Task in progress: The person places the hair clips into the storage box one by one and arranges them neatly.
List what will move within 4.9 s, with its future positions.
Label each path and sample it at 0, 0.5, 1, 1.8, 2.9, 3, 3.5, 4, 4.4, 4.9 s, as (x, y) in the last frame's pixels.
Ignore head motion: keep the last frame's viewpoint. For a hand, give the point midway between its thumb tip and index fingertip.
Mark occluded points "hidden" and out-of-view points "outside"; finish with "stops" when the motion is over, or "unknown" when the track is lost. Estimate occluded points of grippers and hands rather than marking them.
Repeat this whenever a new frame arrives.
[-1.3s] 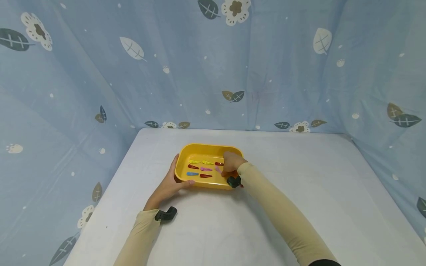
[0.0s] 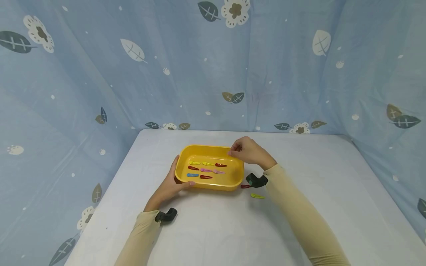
red hair clip: (246, 186) (246, 186) (246, 186) (246, 186) (246, 185) (246, 186) (246, 185) (248, 183) (254, 174) (245, 164)
right hand: (228, 156) (253, 162) (256, 175) (254, 187) (252, 188) (253, 188) (251, 190) (254, 187) (260, 177) (251, 167)

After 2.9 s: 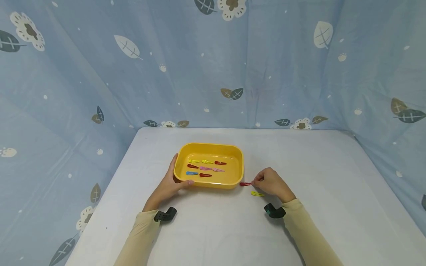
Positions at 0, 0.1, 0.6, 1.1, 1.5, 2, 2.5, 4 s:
red hair clip: (246, 184) (246, 184) (245, 184) (247, 182) (254, 173) (244, 163) (229, 156) (218, 163)
right hand: (252, 187) (253, 186) (251, 188) (254, 185) (260, 175) (250, 165) (235, 158) (222, 158)

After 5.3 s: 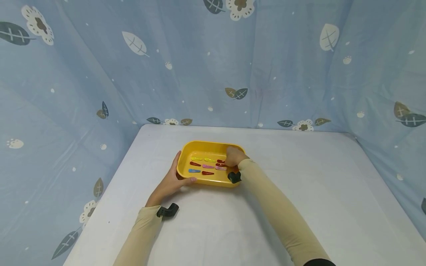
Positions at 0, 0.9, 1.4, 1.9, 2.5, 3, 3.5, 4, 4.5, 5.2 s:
right hand: (226, 162) (225, 157) (238, 150) (260, 164) (265, 184) (266, 196) (265, 200) (266, 200) (266, 198) (263, 189)

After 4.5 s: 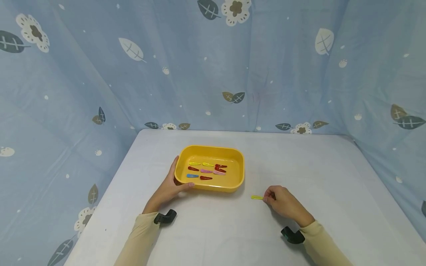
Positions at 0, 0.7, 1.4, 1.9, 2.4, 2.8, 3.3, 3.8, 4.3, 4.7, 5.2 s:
yellow hair clip: (257, 197) (255, 190) (247, 179) (237, 172) (228, 167) (223, 165) (220, 164) (216, 169) (217, 177) stops
right hand: (264, 203) (261, 194) (253, 182) (244, 175) (235, 170) (231, 167) (225, 166) (224, 172) (226, 172) (224, 173) (223, 175)

